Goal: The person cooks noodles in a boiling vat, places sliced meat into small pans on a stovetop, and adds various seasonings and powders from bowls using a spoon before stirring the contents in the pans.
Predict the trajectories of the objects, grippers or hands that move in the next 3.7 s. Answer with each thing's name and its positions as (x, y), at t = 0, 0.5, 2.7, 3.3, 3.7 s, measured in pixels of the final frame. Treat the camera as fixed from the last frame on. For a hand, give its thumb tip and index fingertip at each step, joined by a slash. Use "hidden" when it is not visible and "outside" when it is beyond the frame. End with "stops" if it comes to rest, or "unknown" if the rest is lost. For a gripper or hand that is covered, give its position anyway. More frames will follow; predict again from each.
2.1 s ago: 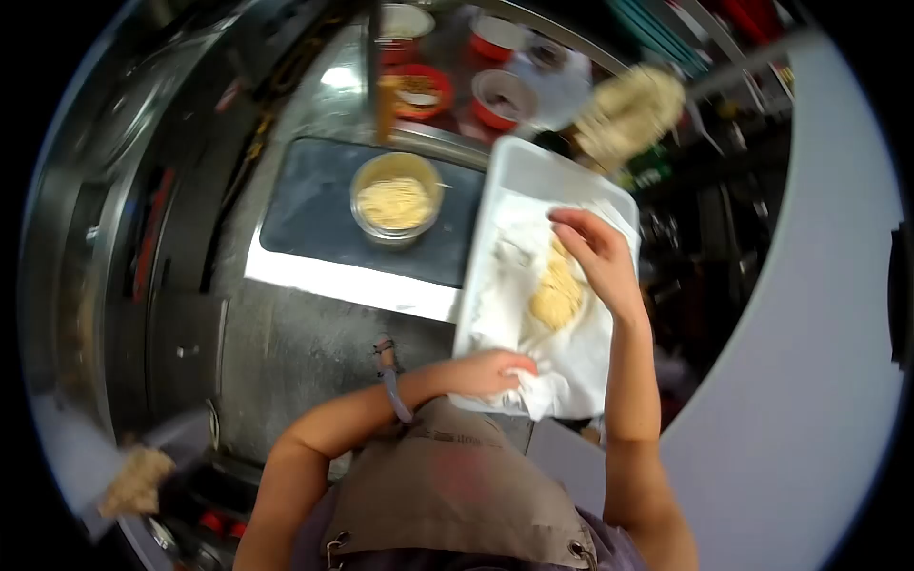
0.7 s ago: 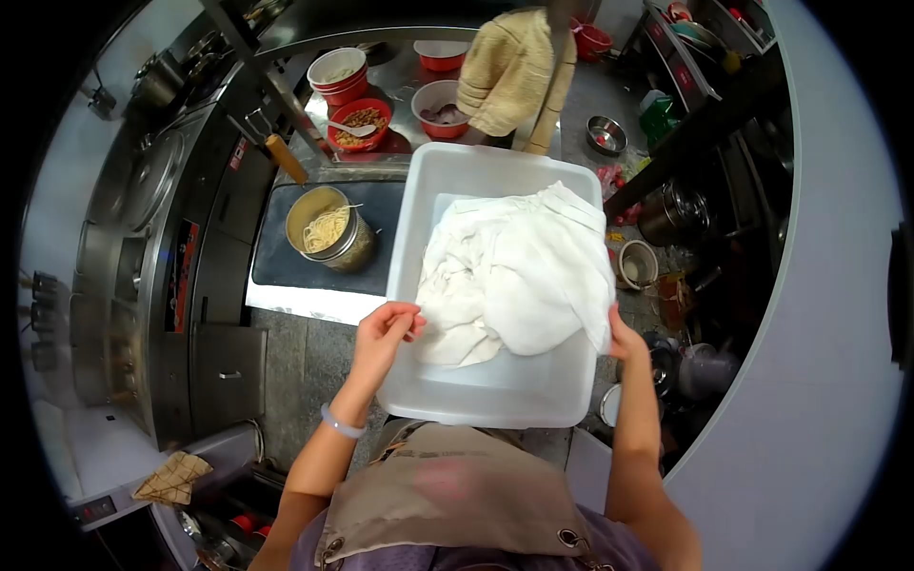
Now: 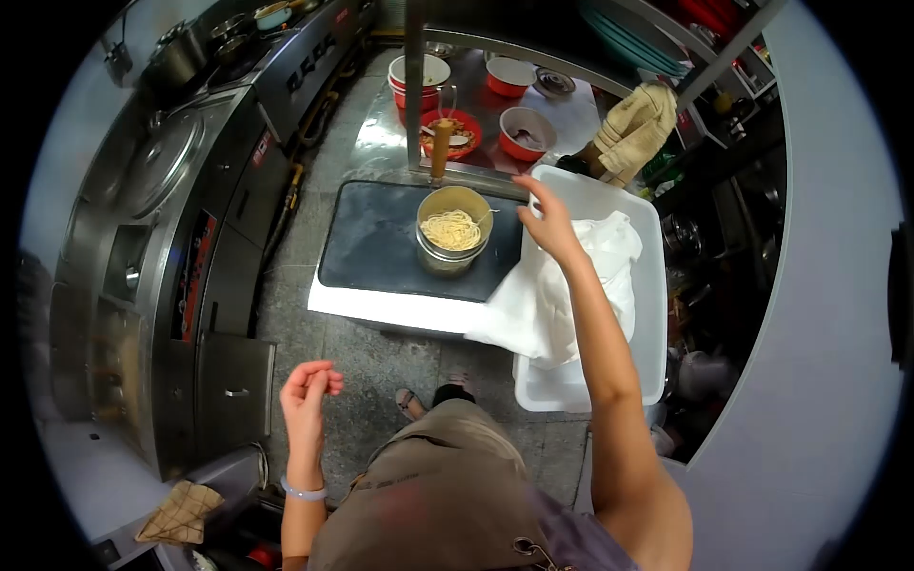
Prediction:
metal noodle basket with wooden handle: (453, 228) (434, 229) hidden hidden (123, 380)
left hand: (322, 367)/(329, 361) (225, 369)/(230, 363) unknown
right hand: (523, 199)/(520, 188) (427, 150)/(454, 123) unknown

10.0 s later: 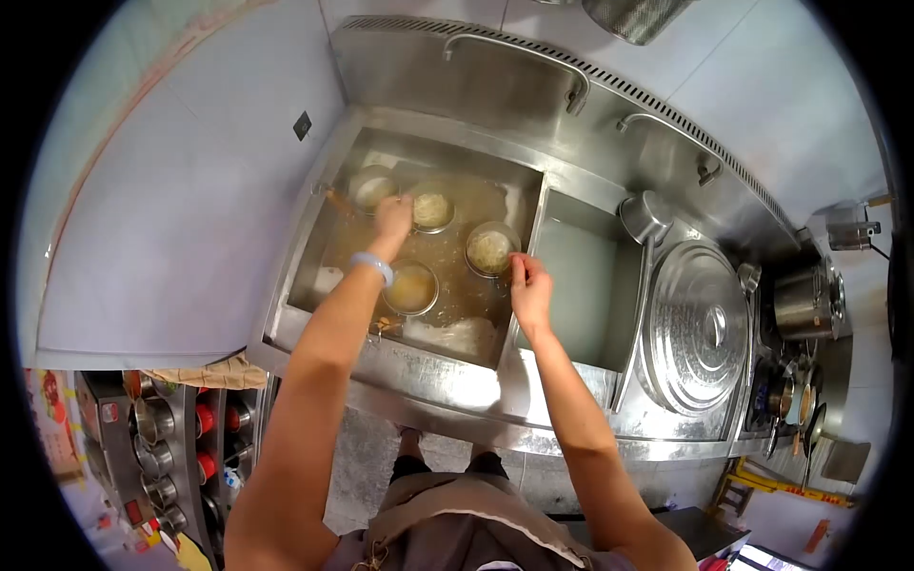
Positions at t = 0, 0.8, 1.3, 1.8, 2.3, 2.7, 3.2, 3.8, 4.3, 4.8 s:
metal noodle basket with wooden handle: (491, 250) (512, 254) (522, 267) (608, 297) (594, 313) (602, 309) (564, 254) (477, 242) (487, 241) (524, 288)
metal noodle basket with wooden handle: (430, 210) (450, 217) (461, 204) (592, 209) (569, 251) (576, 254) (529, 158) (440, 207) (437, 205) (460, 248)
left hand: (406, 190)/(407, 207) (469, 83)/(459, 99) (522, 93)/(507, 106) (663, 98)/(649, 112) (580, 227)/(572, 243) (626, 178)/(623, 195) (573, 14)/(574, 27) (418, 184)/(425, 196) (435, 109)/(442, 117) (438, 137)/(448, 152)
right hand: (517, 251)/(513, 251) (579, 152)/(563, 137) (657, 204)/(635, 181) (703, 274)/(696, 251) (627, 347)/(625, 335) (664, 291)/(663, 276) (717, 185)/(706, 156) (499, 248)/(487, 241) (523, 191)/(512, 174) (655, 290)/(643, 262)

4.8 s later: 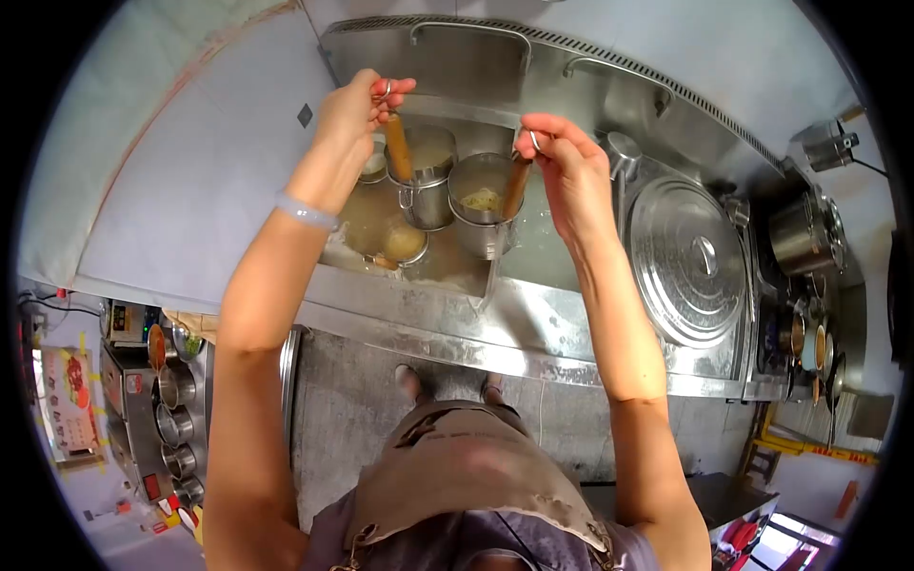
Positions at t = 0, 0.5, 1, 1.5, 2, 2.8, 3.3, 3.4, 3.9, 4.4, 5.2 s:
metal noodle basket with wooden handle: (484, 201) (521, 282) (540, 312) stops
metal noodle basket with wooden handle: (427, 174) (449, 272) (462, 296) stops
metal noodle basket with wooden handle: (373, 166) (373, 166) (373, 166) (358, 164) (382, 166) (416, 157) (510, 131) (538, 127) (565, 213) (546, 165) (414, 171)
left hand: (382, 78)/(387, 84) (393, 233)/(407, 255) (458, 368)/(480, 386) (298, 168)/(302, 171) (370, 135)/(369, 140) (425, 56)/(416, 52) (553, 27)/(540, 21) (554, 25)/(539, 21) (557, 176)/(556, 187) (549, 26)/(547, 36) (388, 154)/(395, 157)
right hand: (545, 139)/(526, 118) (621, 319)/(609, 307) (596, 388)/(581, 366) (686, 401)/(677, 369) (542, 479)/(540, 468) (576, 463)/(576, 453) (621, 453)/(619, 442) (627, 452)/(625, 442) (614, 463)/(613, 455) (600, 457)/(600, 446) (576, 461)/(574, 453)

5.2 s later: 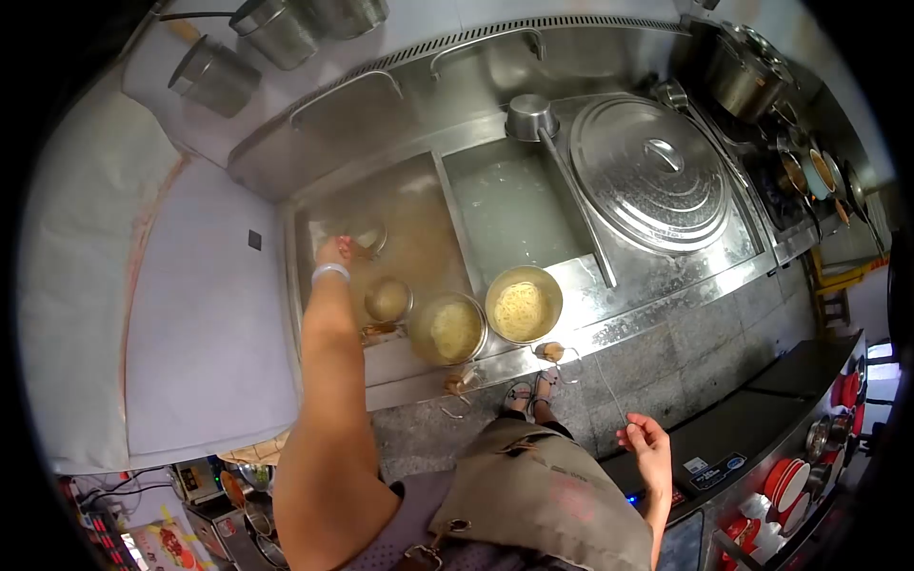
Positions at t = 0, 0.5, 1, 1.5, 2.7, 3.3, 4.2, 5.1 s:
metal noodle basket with wooden handle: (387, 300) (387, 300) (387, 300) (387, 300) (381, 274) (379, 245) (389, 235) hidden
metal noodle basket with wooden handle: (367, 237) (325, 265) (306, 354) (323, 370) (313, 361) stops
left hand: (334, 236)/(341, 235) (238, 237)/(243, 237) (206, 350)/(213, 359) (229, 424)/(240, 439) (346, 222)/(340, 224) (344, 245)/(341, 252) (319, 241)/(308, 228) (842, 229)/(833, 212)
right hand: (630, 423)/(627, 415) (610, 416)/(606, 407) (603, 388)/(595, 380) (612, 373)/(605, 366) (624, 405)/(620, 397) (625, 402)/(621, 396) (678, 385)/(671, 378) (859, 240)/(864, 232)

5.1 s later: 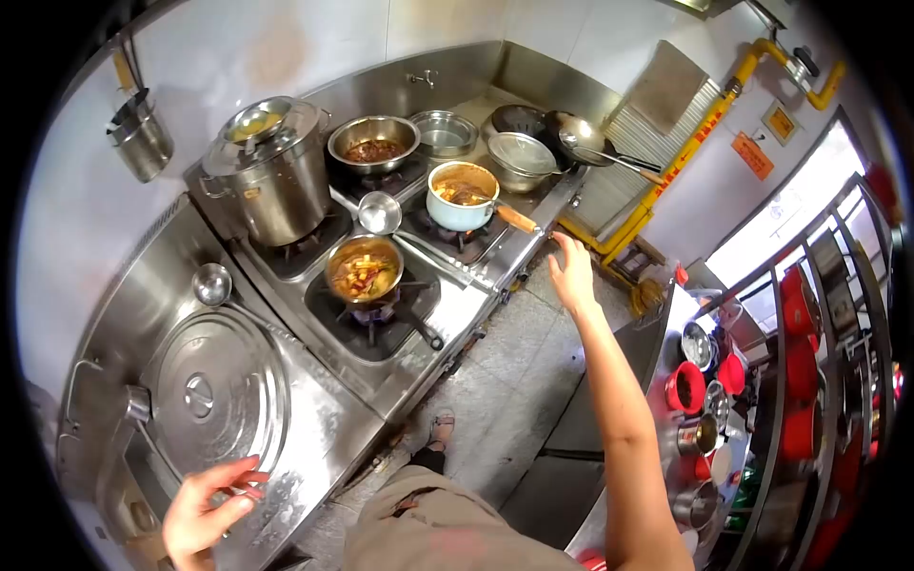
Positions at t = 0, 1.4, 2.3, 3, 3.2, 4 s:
metal spoon: hidden (495, 176) (488, 173) (442, 187) (406, 240) (386, 259)
left hand: (249, 502)/(248, 459) (410, 366)/(402, 359) (407, 345)/(398, 343) (430, 341)/(423, 347) (433, 326)/(429, 338) (405, 327)/(426, 336)
right hand: (552, 257)/(559, 233) (548, 173)/(545, 173) (503, 181)/(500, 180) (506, 188)/(496, 181) (462, 221)/(447, 220) (418, 244)/(410, 242)

